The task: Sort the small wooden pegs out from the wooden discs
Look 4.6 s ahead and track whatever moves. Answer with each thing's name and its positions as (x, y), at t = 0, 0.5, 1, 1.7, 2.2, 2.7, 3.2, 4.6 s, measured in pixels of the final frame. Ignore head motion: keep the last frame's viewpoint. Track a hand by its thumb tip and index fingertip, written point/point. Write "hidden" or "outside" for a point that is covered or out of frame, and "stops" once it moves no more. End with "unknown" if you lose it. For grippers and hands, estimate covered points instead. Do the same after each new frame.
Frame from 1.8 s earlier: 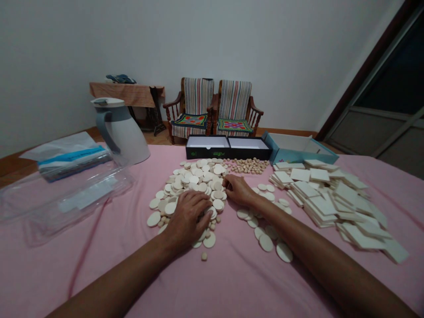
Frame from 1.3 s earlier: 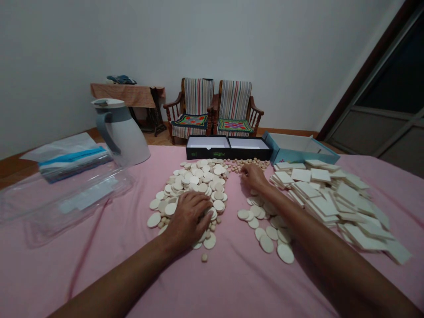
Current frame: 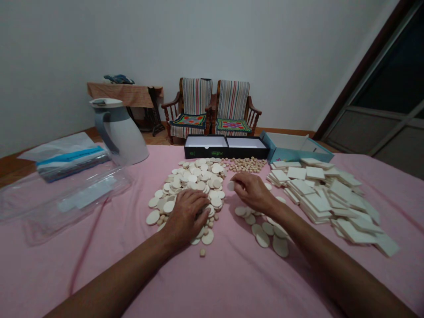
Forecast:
round wooden disc: (217, 202) (215, 202) (239, 211) hidden hidden hidden hidden hidden
round wooden disc: hidden hidden (217, 204) (228, 200) hidden hidden hidden hidden
round wooden disc: hidden hidden hidden (218, 205) (218, 205) (217, 204) (246, 194) hidden
right hand: (238, 185)/(232, 188) (220, 210)/(212, 204) (246, 197)/(240, 192) (233, 198)/(227, 198) (221, 208)/(211, 197) (221, 207)/(218, 205) (242, 192)/(238, 190) (231, 200)/(226, 198)

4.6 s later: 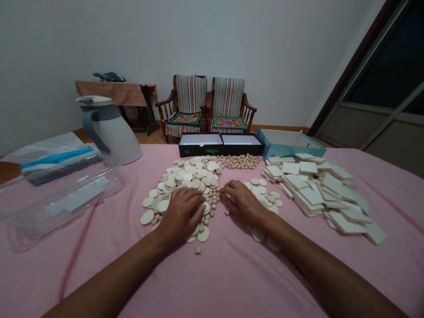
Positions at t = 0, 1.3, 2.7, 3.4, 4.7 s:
right hand: (226, 197)/(221, 195) (233, 177)/(228, 177) (234, 175)/(232, 174) (225, 197)/(219, 198) (234, 182)/(230, 182)

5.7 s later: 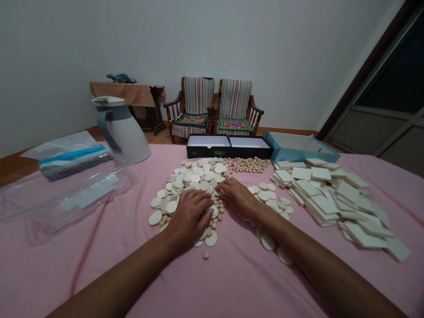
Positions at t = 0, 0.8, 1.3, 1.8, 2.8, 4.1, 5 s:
round wooden disc: (218, 192) (229, 196) (247, 199) hidden hidden hidden hidden
small wooden peg: hidden hidden hidden (225, 196) (239, 175) hidden hidden
right hand: (222, 195)/(217, 196) (231, 200)/(226, 196) (252, 200)/(249, 199) (233, 198)/(228, 199) (242, 182)/(235, 178) unknown

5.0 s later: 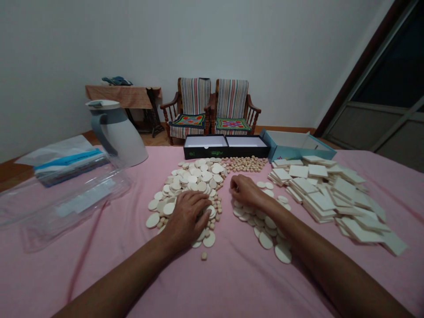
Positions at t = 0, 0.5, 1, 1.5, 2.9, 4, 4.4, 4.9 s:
left hand: (209, 210)/(213, 206) (209, 209)/(214, 205) (209, 210)/(214, 206) (210, 210)/(215, 205) (209, 210)/(215, 205) (206, 207)/(213, 202) (200, 206)/(209, 198) (212, 219)/(216, 206)
right hand: (235, 189)/(231, 188) (226, 200)/(218, 201) (231, 194)/(227, 195) (226, 202)/(222, 202) (223, 208)/(219, 206) (225, 200)/(219, 195) (215, 216)/(210, 207) (262, 203)/(258, 194)

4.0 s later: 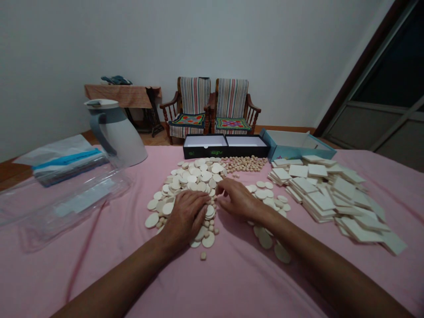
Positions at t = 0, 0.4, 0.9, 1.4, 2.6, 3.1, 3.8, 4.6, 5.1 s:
left hand: (206, 207)/(212, 201) (199, 206)/(209, 198) (211, 218)/(215, 205) (216, 212)/(218, 201) (227, 216)/(229, 211) (217, 248)/(222, 222) (212, 242)/(217, 212) (210, 238)/(218, 210) (209, 237)/(218, 210)
right hand: (224, 200)/(218, 195) (214, 216)/(209, 207) (262, 203)/(257, 193) (267, 193)/(263, 187) (269, 195)/(264, 192) (266, 197)/(261, 194) (219, 236)/(211, 234) (223, 183)/(218, 183) (227, 184)/(225, 181)

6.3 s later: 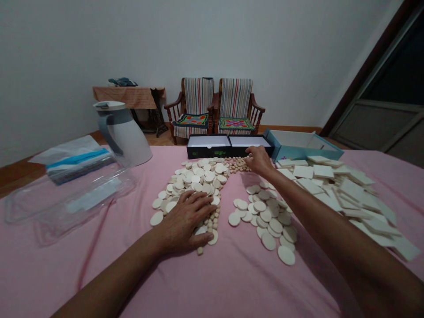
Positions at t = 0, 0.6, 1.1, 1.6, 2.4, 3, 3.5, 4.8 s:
small wooden peg: hidden (220, 194) (238, 177) hidden hidden hidden hidden hidden
small wooden peg: hidden hidden hidden hidden (219, 195) (225, 187) hidden hidden
right hand: (247, 161)/(246, 156) (224, 199)/(220, 196) (239, 183)/(235, 179) (228, 190)/(224, 188) (223, 198)/(220, 197) (232, 190)/(227, 190) (221, 208)/(221, 206) (233, 199)/(228, 200)

